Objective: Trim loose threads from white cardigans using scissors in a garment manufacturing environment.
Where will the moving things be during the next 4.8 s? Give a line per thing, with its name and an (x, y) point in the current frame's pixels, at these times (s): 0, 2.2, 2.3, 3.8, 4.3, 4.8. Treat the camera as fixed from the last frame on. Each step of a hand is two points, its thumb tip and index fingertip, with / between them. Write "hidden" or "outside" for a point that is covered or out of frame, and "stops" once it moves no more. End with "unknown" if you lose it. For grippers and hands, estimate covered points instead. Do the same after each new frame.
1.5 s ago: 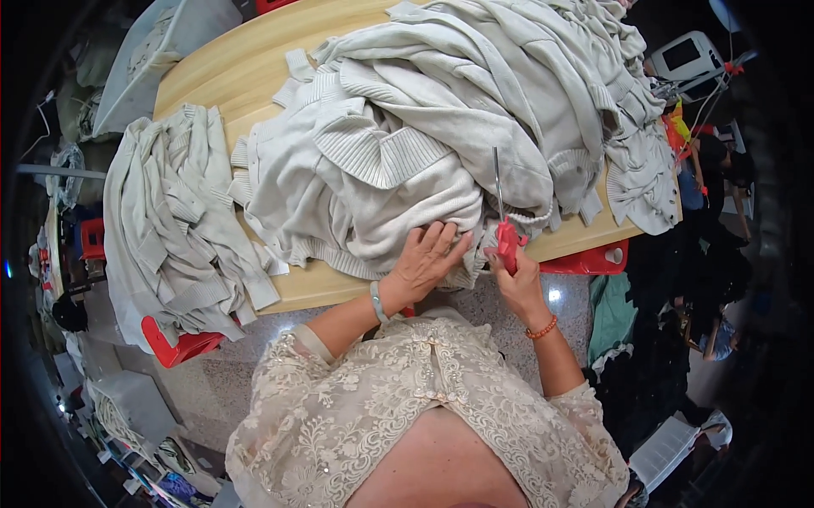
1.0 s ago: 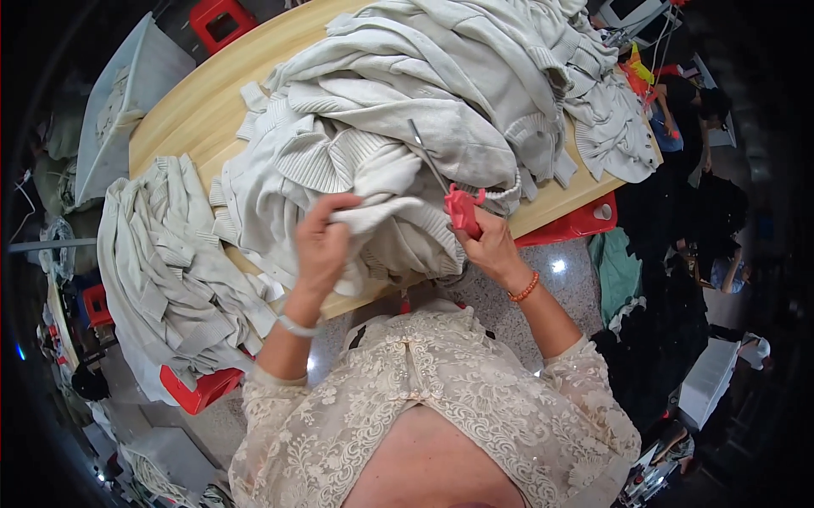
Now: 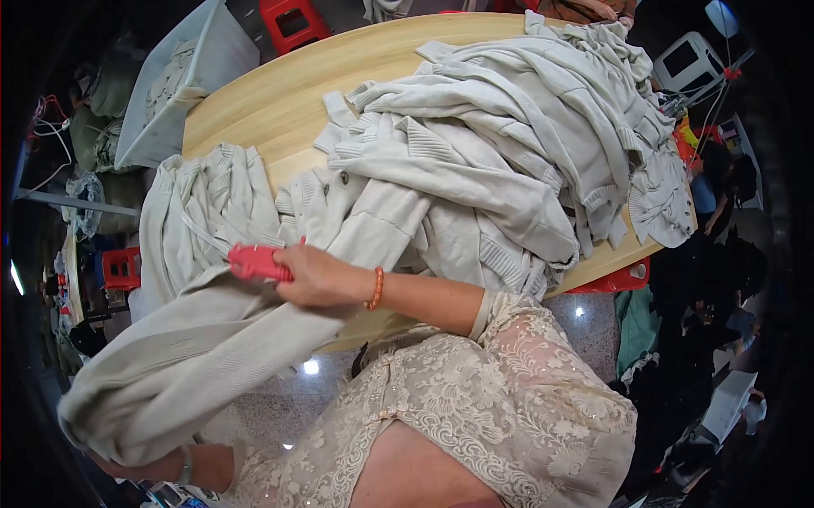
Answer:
red-handled tool with long metal tip: (254, 262) (432, 258) (425, 261) (601, 264) (541, 267) (538, 273)
white knit cardigan: (229, 337) (418, 266) (405, 268) (463, 258) (436, 252) (461, 252)
left hand: (119, 427)/(87, 423) (361, 260)/(353, 249) (368, 261)/(361, 254) (443, 214)/(442, 182) (460, 216)/(453, 183) (481, 218)/(482, 190)
right hand: (281, 285)/(288, 274) (424, 285)/(431, 280) (428, 287)/(432, 283) (600, 269)/(613, 258) (542, 282)/(545, 271) (539, 290)/(548, 285)

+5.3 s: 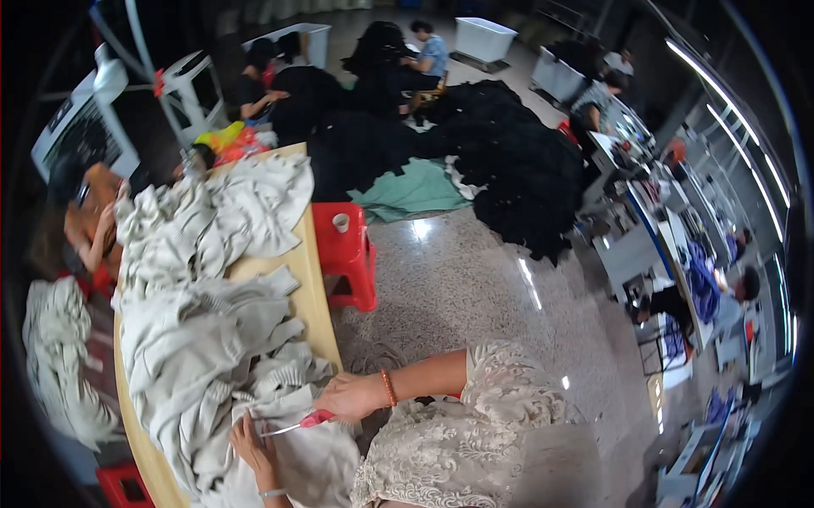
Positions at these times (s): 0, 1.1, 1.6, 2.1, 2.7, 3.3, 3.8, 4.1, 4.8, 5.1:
red-handled tool with long metal tip: (315, 418) (373, 371) (354, 369) (312, 406) (281, 493) outside (203, 464) (228, 503) outside outside
white knit cardigan: (299, 451) (299, 448) (285, 467) (292, 477) (301, 486) outside outside outside outside outside
left hand: (269, 429)/(249, 414) (293, 386)/(285, 394) (280, 413)/(268, 401) (275, 442)/(245, 433) outside outside outside outside outside unknown
right hand: (334, 413)/(334, 405) (386, 371)/(386, 360) (363, 374)/(354, 364) (323, 410)/(314, 398) (288, 492)/(280, 483) outside (271, 490)/(206, 465) outside outside outside

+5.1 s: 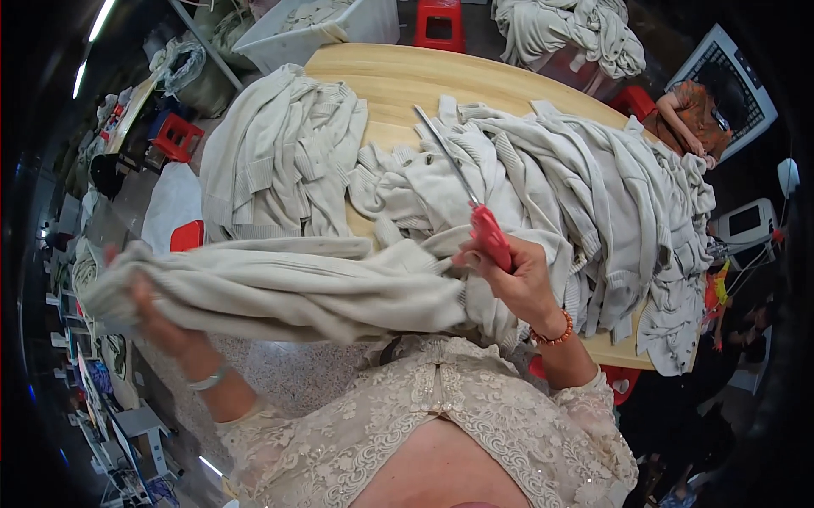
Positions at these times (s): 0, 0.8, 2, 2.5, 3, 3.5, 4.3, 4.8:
red-handled tool with long metal tip: (488, 235) (506, 220) (584, 288) (559, 266) (522, 298) (495, 327) (505, 283) (501, 290)
white knit cardigan: (312, 290) (254, 141) (403, 142) stops
white knit cardigan: (452, 197) (452, 197) (507, 247) (502, 250) (517, 252) (512, 253) (496, 258) (498, 249)
left hand: (137, 275)/(118, 255) (307, 79)/(276, 65) (471, 165)/(466, 165) (493, 279)/(519, 249) (496, 254)/(503, 229) (431, 281)/(453, 262) (499, 187)/(495, 162) (466, 153)/(469, 144)
right hand: (473, 258)/(464, 250) (491, 228)/(488, 231) (576, 296)/(577, 297) (547, 284)/(556, 283) (517, 329)/(519, 315) (494, 347)/(500, 342) (495, 301)/(505, 303) (494, 314)/(502, 313)

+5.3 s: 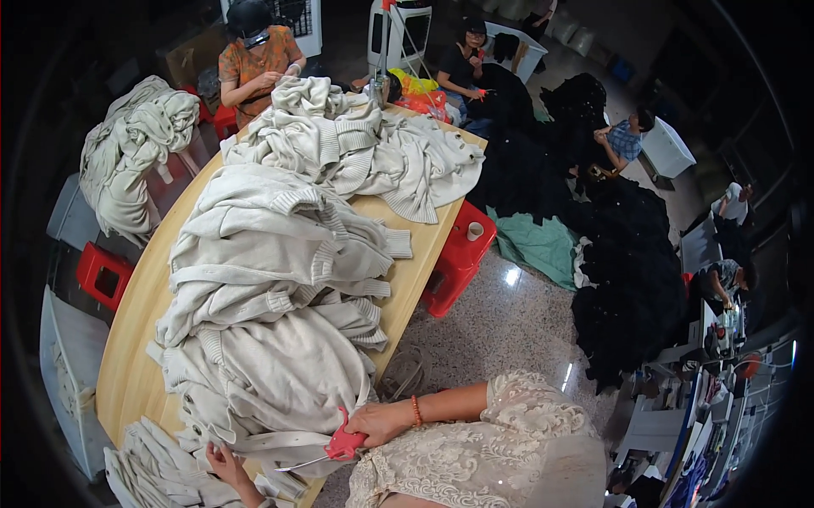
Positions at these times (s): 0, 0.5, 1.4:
red-handled tool with long metal tip: (342, 443) (349, 442) (368, 439)
left hand: (222, 444)/(209, 439) (215, 428)/(198, 428) (218, 434)/(223, 430)

